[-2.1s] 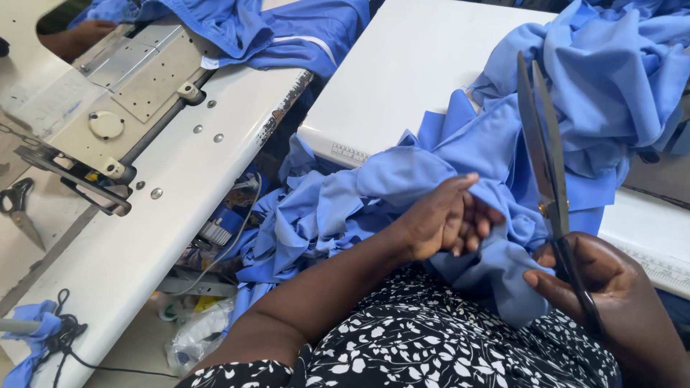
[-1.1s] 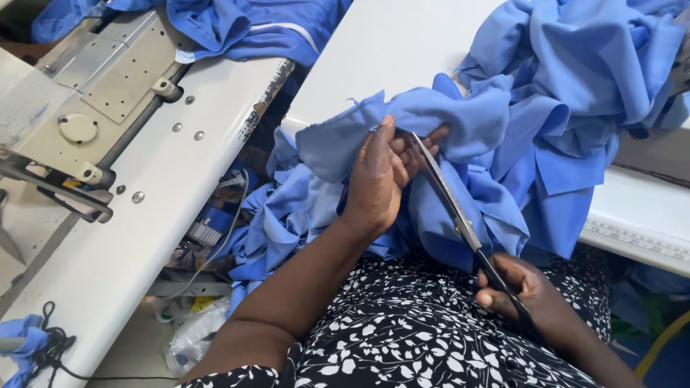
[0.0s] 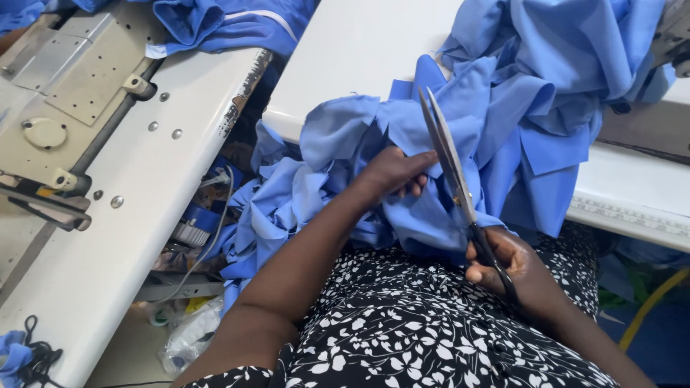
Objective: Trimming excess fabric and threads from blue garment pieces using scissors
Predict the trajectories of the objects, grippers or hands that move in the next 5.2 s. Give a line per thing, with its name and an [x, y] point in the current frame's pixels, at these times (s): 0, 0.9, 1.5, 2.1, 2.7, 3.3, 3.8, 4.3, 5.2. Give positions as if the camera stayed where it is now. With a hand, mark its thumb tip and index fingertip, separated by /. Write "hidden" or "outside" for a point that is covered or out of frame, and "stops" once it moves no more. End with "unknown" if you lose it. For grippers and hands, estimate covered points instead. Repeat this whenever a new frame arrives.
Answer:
large black-handled scissors: [464, 198] [456, 203] [498, 189] [458, 151] [549, 208] [457, 216] [460, 214] [483, 208] [464, 210]
blue garment fabric: [415, 156] [421, 126] [413, 135] [408, 154] [429, 143] [409, 134] [408, 136] [417, 153] [416, 149]
left hand: [438, 150]/[424, 178] [385, 116]/[434, 103] [352, 117]/[378, 104] [390, 141]/[391, 171] [402, 126]/[408, 130] [388, 131]/[422, 129] [378, 127]/[392, 121] [445, 139]/[442, 164] [405, 133]/[436, 122]
right hand: [466, 273]/[469, 258] [459, 270]/[474, 269] [467, 264]/[486, 242] [431, 215]/[454, 197] [511, 284]/[511, 261] [463, 285]/[478, 281] [458, 279]/[483, 280] [479, 280]/[487, 270] [462, 283]/[475, 275]

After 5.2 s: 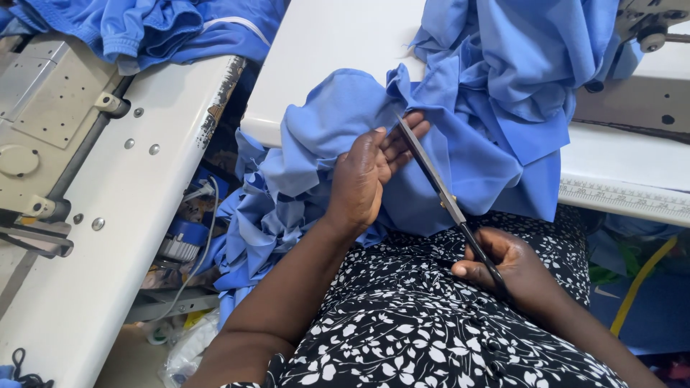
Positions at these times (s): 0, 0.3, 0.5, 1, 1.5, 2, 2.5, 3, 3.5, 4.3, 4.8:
large black-handled scissors: [448, 203] [446, 205] [475, 196] [396, 58] [444, 69] [563, 97] [650, 118] [507, 187] [456, 206] [437, 202] [478, 167]
blue garment fabric: [394, 145] [393, 146] [365, 145] [301, 148] [337, 221] [474, 176] [458, 175] [427, 165] [416, 159] [416, 144] [420, 148]
left hand: [381, 130]/[412, 117] [369, 123]/[398, 120] [314, 118]/[339, 127] [212, 168]/[253, 181] [175, 163]/[191, 174] [399, 160]/[411, 206] [357, 125]/[361, 132] [358, 134]/[356, 142] [357, 122]/[362, 130] [352, 117]/[370, 126] [351, 121]/[379, 125]
right hand: [452, 275]/[464, 266] [449, 269]/[466, 268] [466, 269]/[481, 255] [414, 95]/[420, 82] [461, 173]/[472, 145] [574, 60]/[588, 56] [603, 188]/[625, 182] [502, 271]/[498, 244] [467, 280]/[473, 265] [448, 265]/[469, 261] [453, 230]/[484, 185]

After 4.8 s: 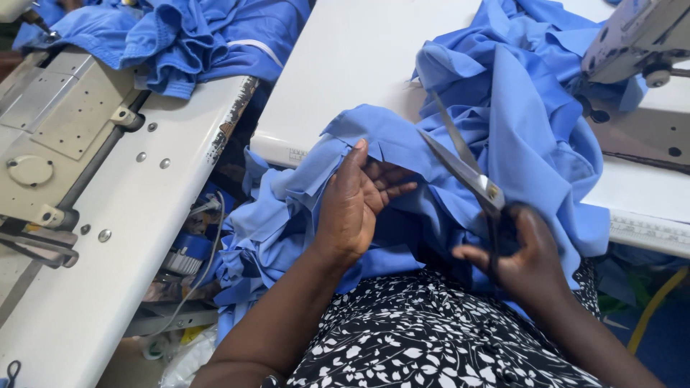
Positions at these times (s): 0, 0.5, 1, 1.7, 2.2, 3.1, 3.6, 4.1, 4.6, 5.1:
large black-handled scissors: [487, 192] [528, 151] [465, 238] [465, 227] [475, 227] [486, 230] [454, 238] [449, 231] [470, 224] [472, 222]
blue garment fabric: [431, 172] [454, 202] [447, 166] [434, 179] [426, 184] [428, 161] [409, 165] [414, 166] [411, 174] [420, 177]
left hand: [363, 145]/[391, 148] [436, 164]/[428, 189] [352, 125]/[398, 114] [359, 143]/[413, 132] [392, 156]/[398, 161] [417, 139]/[428, 192] [377, 130]/[411, 129] [364, 138]/[439, 149] [421, 158]/[423, 160] [441, 152]/[433, 184]
right hand: [461, 254]/[493, 210] [495, 221]/[511, 211] [478, 314]/[491, 304] [468, 298]/[484, 294] [468, 296]/[482, 287] [476, 301]/[487, 286] [462, 308]/[476, 295] [456, 298]/[476, 292] [467, 297]/[478, 282] [469, 293]/[477, 281]

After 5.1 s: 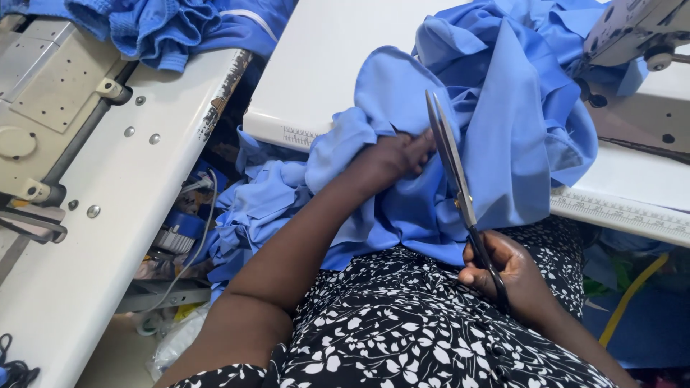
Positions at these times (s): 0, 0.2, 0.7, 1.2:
large black-handled scissors: [465, 203] [465, 208] [443, 213] [431, 208]
blue garment fabric: [415, 156] [402, 141] [386, 153] [384, 153]
left hand: [437, 131]/[428, 164] [362, 91]/[394, 101] [348, 103]/[371, 115] [365, 133]/[399, 120]
right hand: [459, 272]/[467, 261] [461, 279]/[470, 265] [447, 277]/[457, 267] [436, 274]/[453, 265]

